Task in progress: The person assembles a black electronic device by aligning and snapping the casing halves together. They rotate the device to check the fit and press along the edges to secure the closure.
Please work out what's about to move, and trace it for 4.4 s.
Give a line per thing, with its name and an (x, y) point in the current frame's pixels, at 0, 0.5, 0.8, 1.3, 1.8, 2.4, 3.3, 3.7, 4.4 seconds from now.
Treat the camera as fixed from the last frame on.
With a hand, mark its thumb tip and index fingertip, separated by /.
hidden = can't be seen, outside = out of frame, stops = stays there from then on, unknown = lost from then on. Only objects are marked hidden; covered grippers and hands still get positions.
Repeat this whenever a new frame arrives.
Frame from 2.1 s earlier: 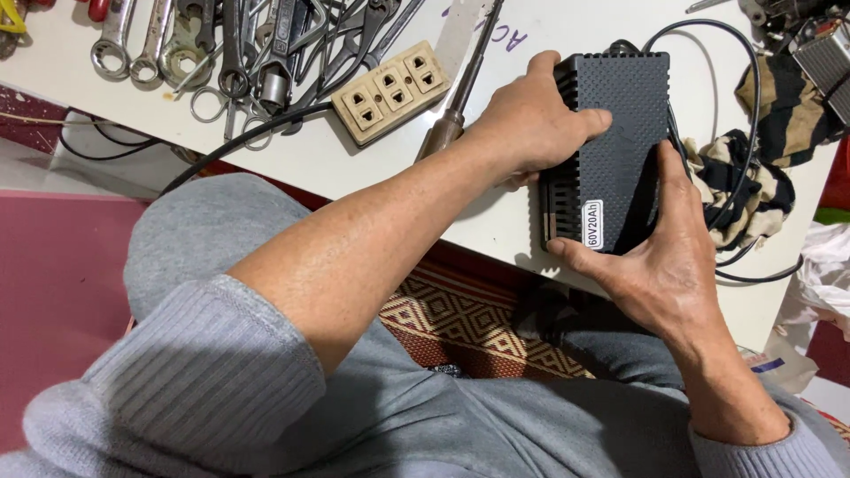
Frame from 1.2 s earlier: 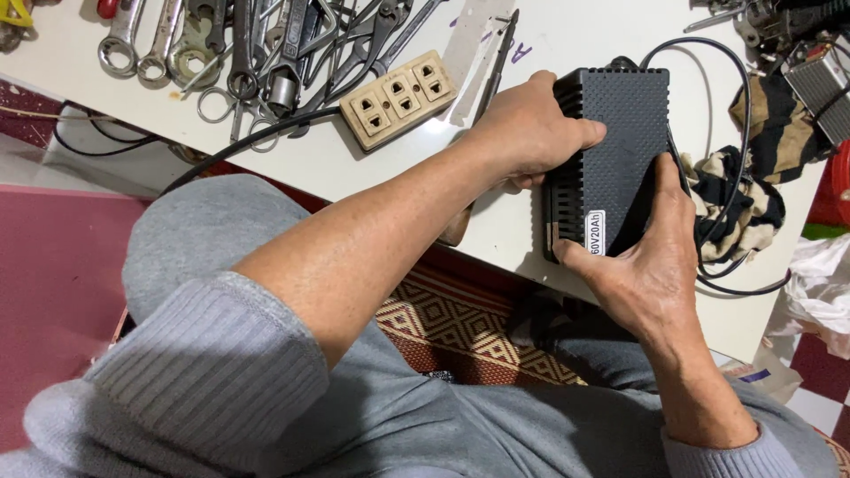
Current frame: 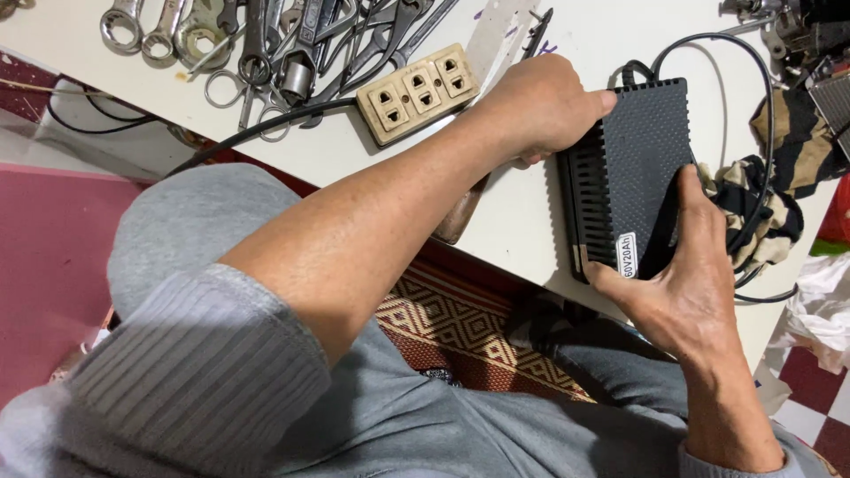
black battery charger with cables: (627, 179) (621, 177) (615, 194) (600, 188) (596, 177) (601, 177) (599, 177) (599, 182) (602, 175)
left hand: (615, 96)/(562, 143) (591, 113)/(569, 119) (554, 171)/(533, 171) (561, 86)/(573, 109) (557, 86)/(579, 104) (558, 92)/(566, 104) (577, 92)/(571, 112) (571, 97)/(571, 109) (668, 98)/(596, 99)
right hand: (596, 271)/(694, 167) (563, 256)/(690, 159) (586, 287)/(683, 167) (580, 272)/(676, 174) (566, 238)/(666, 160) (568, 245)/(671, 164) (566, 251)/(675, 140) (571, 252)/(677, 145) (574, 251)/(677, 141)

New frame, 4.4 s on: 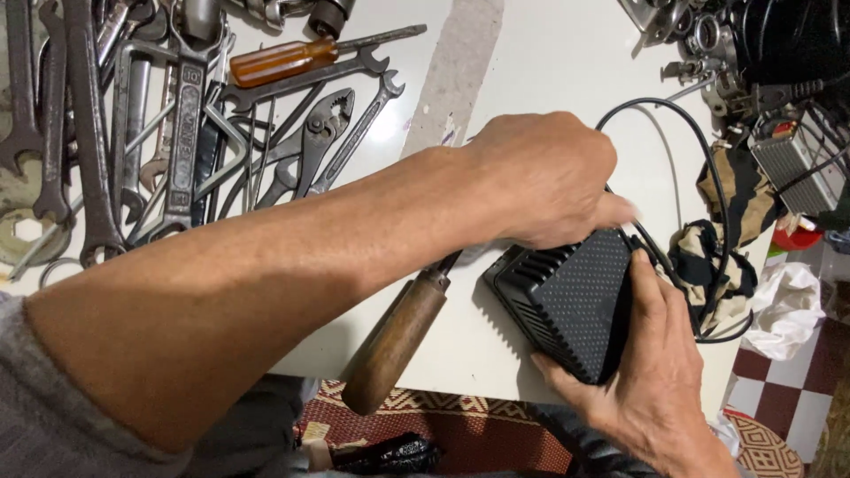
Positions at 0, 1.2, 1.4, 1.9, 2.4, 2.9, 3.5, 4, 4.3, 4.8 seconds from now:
black battery charger with cables: (568, 295) (578, 301) (578, 295) (594, 295) (624, 310) (626, 320) (632, 294) (653, 282) (695, 327) (698, 293)
left hand: (634, 223)/(553, 212) (501, 295)/(628, 227) (493, 292)/(632, 221) (648, 348)/(544, 198) (704, 378)/(607, 300) (668, 365)/(590, 293) (681, 298)/(626, 242) (742, 289)/(535, 197) (782, 348)/(678, 253) (771, 282)/(696, 257)
right hand: (545, 366)/(644, 252) (553, 377)/(653, 259) (554, 373)/(650, 255) (570, 374)/(653, 247) (602, 379)/(720, 277) (670, 352)/(680, 261) (706, 285)/(662, 241) (755, 288)/(687, 234) (820, 275)/(679, 264) (798, 271)/(715, 231)

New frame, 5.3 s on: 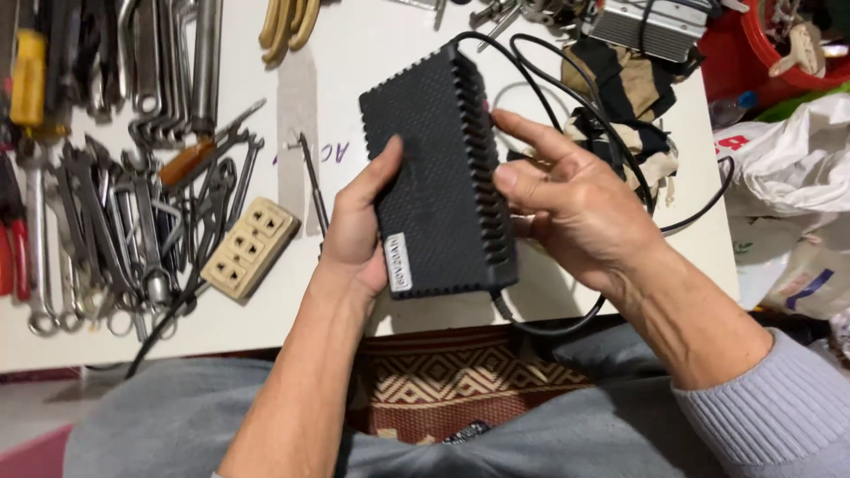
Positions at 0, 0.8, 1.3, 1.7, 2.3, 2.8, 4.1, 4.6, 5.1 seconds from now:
black battery charger with cables: (438, 173) (447, 195) (459, 210) (461, 219) (464, 223) (449, 195) (456, 147) stops
left hand: (399, 146)/(436, 140) (385, 150)/(446, 159) (404, 164)/(453, 172) (417, 170)/(461, 185) (429, 175)/(466, 188) (406, 154)/(453, 163) (471, 162)/(446, 140) (481, 153)/(439, 131) (473, 155)/(440, 130)
right hand: (497, 177)/(494, 113) (494, 169)/(483, 160) (511, 137)/(499, 147) (511, 149)/(523, 165) (521, 168)/(527, 169) (501, 166)/(468, 160) (517, 260)/(507, 293) (530, 241)/(543, 263) (520, 240)/(542, 270)

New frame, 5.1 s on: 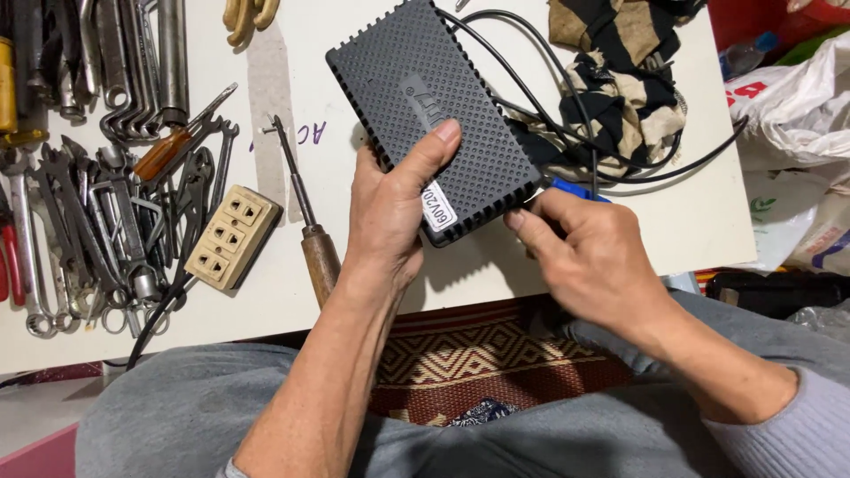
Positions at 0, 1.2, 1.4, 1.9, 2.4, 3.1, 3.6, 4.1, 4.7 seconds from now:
black battery charger with cables: (433, 122) (457, 126) (456, 127) (448, 121) (446, 120) (472, 159) (479, 172) (486, 208) (491, 227)
left hand: (452, 131)/(421, 107) (428, 144)/(452, 129) (427, 146)/(451, 135) (452, 129)/(458, 111) (466, 131)/(455, 110) (471, 207)/(473, 154) (422, 153)/(485, 149) (423, 167)/(485, 176) (444, 186)/(489, 180)
right hand: (515, 220)/(540, 250) (528, 193)/(522, 194) (517, 201)/(521, 199) (542, 224)/(527, 233) (522, 230)/(528, 269) (503, 242)/(493, 159) (495, 251)/(507, 160) (548, 133)/(521, 133) (555, 155)/(535, 158)

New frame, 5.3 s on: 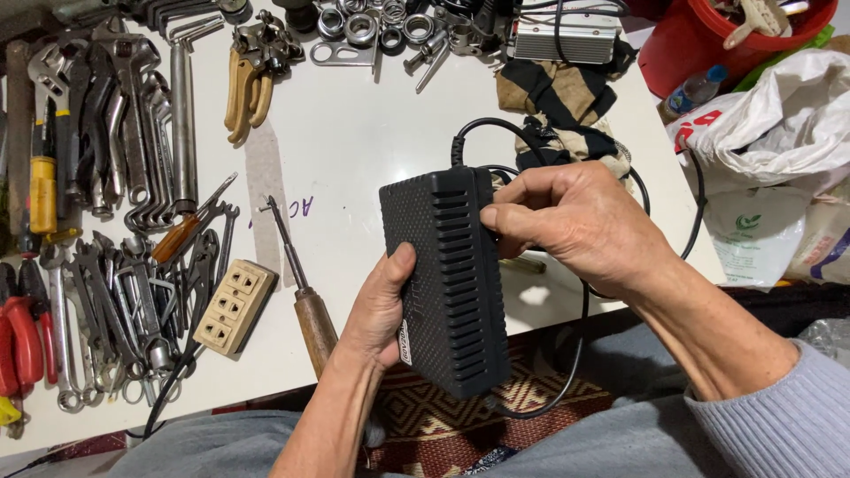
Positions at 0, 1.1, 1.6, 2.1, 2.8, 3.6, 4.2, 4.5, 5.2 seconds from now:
black battery charger with cables: (445, 279) (448, 266) (431, 251) (429, 245) (430, 251) (484, 268) (449, 257) (412, 236) (398, 225)
left hand: (410, 249)/(451, 242) (426, 238)/(438, 225) (374, 219)/(431, 215) (368, 215)/(427, 208) (383, 230)/(430, 217) (486, 307)/(454, 207) (453, 256)/(426, 212) (382, 207)/(407, 196) (352, 197)/(385, 202)
right hand: (484, 215)/(484, 221) (445, 239)/(468, 193) (466, 271)/(464, 259) (470, 289)/(453, 280) (442, 325)/(472, 273) (566, 182)/(529, 160) (534, 235)/(497, 154) (487, 331)/(465, 234) (494, 290)/(526, 316)

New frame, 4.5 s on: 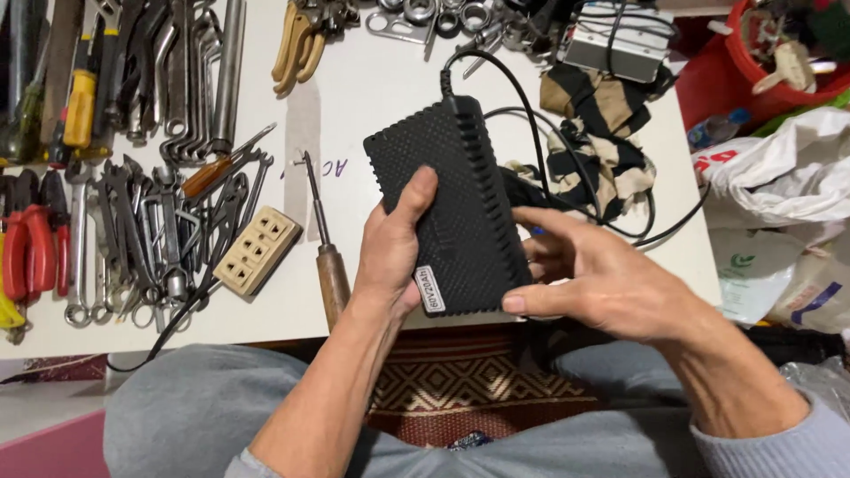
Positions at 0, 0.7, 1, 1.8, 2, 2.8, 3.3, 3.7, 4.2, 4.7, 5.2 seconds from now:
black battery charger with cables: (448, 207) (435, 195) (438, 194) (457, 204) (458, 202) (434, 208) (439, 223) (436, 232) (427, 227) (422, 229) (418, 229)
left hand: (428, 173)/(446, 170) (400, 160)/(423, 172) (396, 161)/(428, 158) (413, 172)/(453, 169) (409, 169)/(461, 176) (455, 184)/(439, 213) (422, 203)/(415, 221) (412, 205)/(403, 209) (409, 204)/(397, 211) (407, 200)/(389, 204) (401, 203)/(374, 197)
right hand: (507, 304)/(494, 216) (513, 271)/(539, 300) (505, 291)/(539, 285) (481, 270)/(505, 188) (479, 264)/(505, 184) (440, 285)/(463, 198) (438, 275)/(417, 236) (455, 243)/(479, 186) (437, 205)/(454, 145) (431, 208)/(447, 143) (420, 209)/(439, 149)

